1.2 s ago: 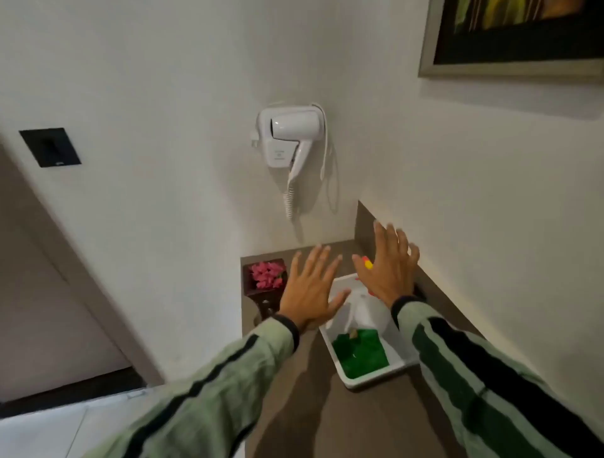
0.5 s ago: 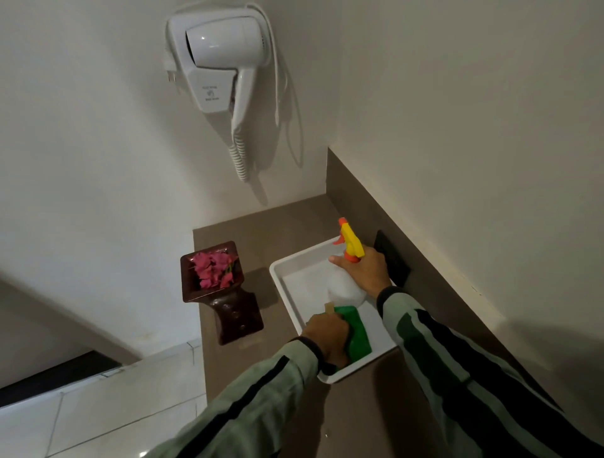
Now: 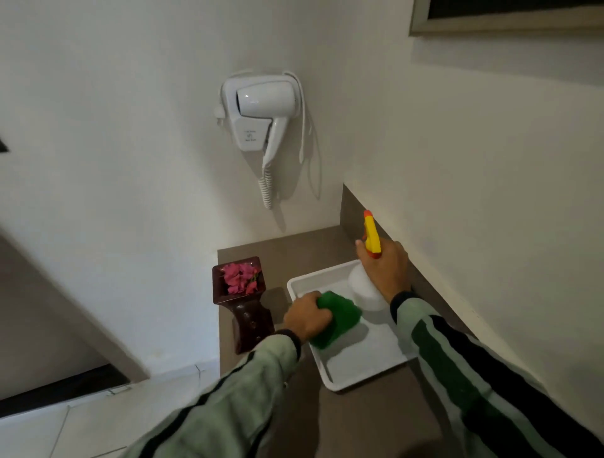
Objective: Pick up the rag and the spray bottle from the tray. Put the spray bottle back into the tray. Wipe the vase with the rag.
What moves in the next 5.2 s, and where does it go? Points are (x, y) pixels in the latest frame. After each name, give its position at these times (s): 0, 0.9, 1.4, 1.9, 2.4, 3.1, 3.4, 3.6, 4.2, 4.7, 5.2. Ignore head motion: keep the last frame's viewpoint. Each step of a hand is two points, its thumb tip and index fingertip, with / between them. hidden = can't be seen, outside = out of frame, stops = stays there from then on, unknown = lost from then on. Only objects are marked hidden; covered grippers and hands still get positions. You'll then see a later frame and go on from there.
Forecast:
green rag: (336, 318) (144, 400) (168, 381) (199, 384) (222, 378) (247, 320) (235, 317) (228, 320) (258, 333) (242, 335) (237, 345)
white spray bottle with yellow trigger head: (369, 274) (333, 366) (343, 293) (354, 285) stops
left hand: (327, 317)/(329, 310) (154, 380)/(153, 369) (178, 365)/(171, 356) (204, 370)/(205, 356) (224, 366)/(232, 347) (233, 292)/(223, 256) stops
right hand: (358, 244)/(367, 260) (300, 319)/(299, 336) (334, 266)/(347, 257) (346, 271)/(360, 265) (236, 384)/(244, 357) (251, 330)/(279, 312) (230, 324)/(262, 308) (217, 330)/(248, 311) (252, 347)/(285, 326) (226, 350)/(257, 328) (236, 351)/(263, 336)

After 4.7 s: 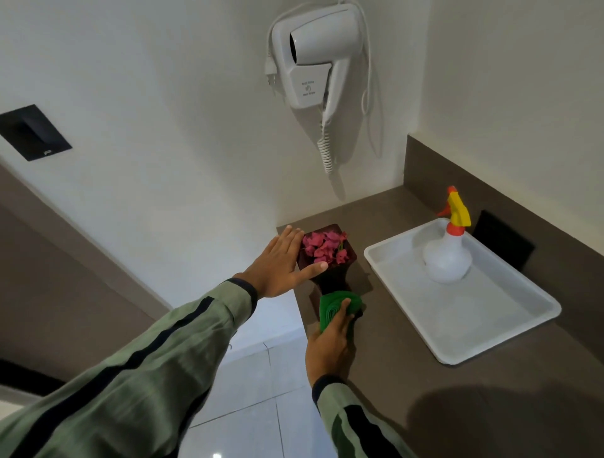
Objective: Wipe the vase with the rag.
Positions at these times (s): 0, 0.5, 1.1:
green rag: (339, 310) (339, 320) (354, 322)
left hand: (323, 265)/(302, 230) (324, 265)/(302, 231) (307, 261)/(286, 239)
right hand: (317, 327)/(346, 302) (333, 327)/(357, 310) (352, 320)/(372, 303)

